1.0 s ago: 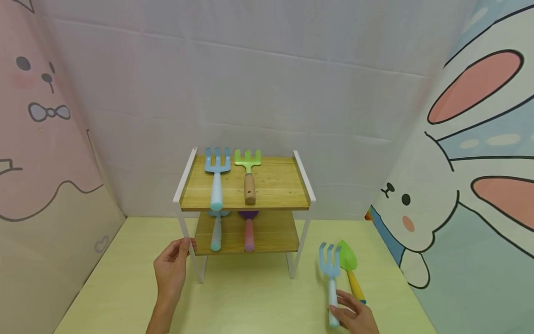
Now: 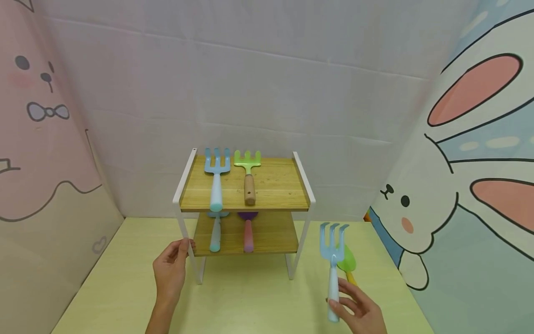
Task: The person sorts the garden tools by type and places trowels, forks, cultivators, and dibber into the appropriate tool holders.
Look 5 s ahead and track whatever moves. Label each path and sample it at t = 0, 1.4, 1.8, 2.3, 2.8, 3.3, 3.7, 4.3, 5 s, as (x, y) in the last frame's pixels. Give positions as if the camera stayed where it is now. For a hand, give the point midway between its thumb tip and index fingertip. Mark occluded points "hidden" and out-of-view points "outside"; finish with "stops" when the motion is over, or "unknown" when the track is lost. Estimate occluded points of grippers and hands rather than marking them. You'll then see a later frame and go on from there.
light blue hand rake: (334, 270) (308, 247) (297, 237) (294, 222) (293, 209) (290, 199) (286, 193) (282, 183) (281, 177)
right hand: (330, 288) (308, 270) (299, 261) (296, 244) (295, 224) (291, 211) (286, 204) (281, 193) (280, 185)

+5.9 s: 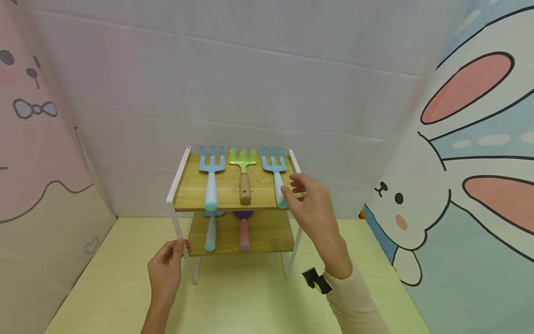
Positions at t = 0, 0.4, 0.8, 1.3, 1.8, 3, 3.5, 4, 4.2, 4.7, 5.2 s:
right hand: (283, 184) (294, 188) (309, 199) (318, 218) (325, 234) (342, 262) (348, 271) (348, 278) (348, 279) (347, 284) (342, 288)

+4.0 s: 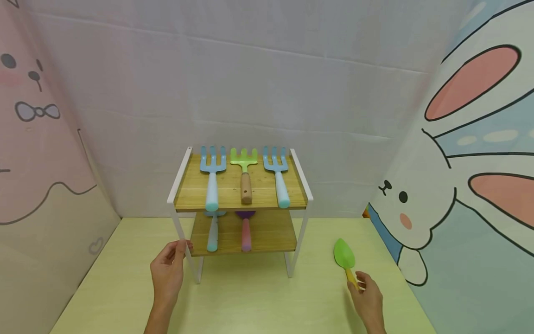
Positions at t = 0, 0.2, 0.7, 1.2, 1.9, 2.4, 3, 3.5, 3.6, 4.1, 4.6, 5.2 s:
green trowel with yellow handle: (348, 269) (348, 269) (346, 269) (345, 272) (344, 281) (340, 284) (340, 283) (337, 282) (336, 282) (334, 286) (326, 289) (308, 292)
right hand: (352, 278) (352, 280) (351, 284) (346, 289) (342, 296) (338, 302) (336, 304) (334, 304) (333, 304) (333, 306) (323, 306) (308, 314)

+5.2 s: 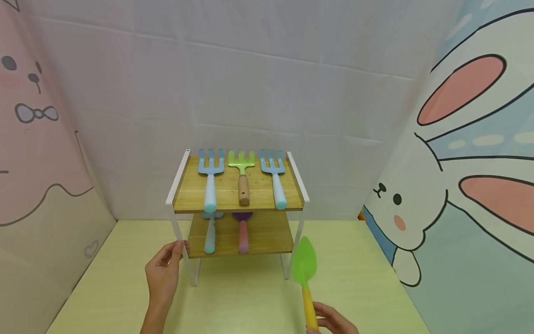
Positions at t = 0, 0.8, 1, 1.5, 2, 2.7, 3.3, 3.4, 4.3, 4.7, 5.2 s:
green trowel with yellow handle: (305, 289) (284, 277) (281, 273) (276, 260) (273, 249) (272, 238) (269, 230) (269, 229) (268, 220) stops
right hand: (305, 314) (287, 302) (283, 298) (278, 281) (274, 266) (271, 250) (267, 243) (267, 241) (269, 230) (269, 232) (269, 242)

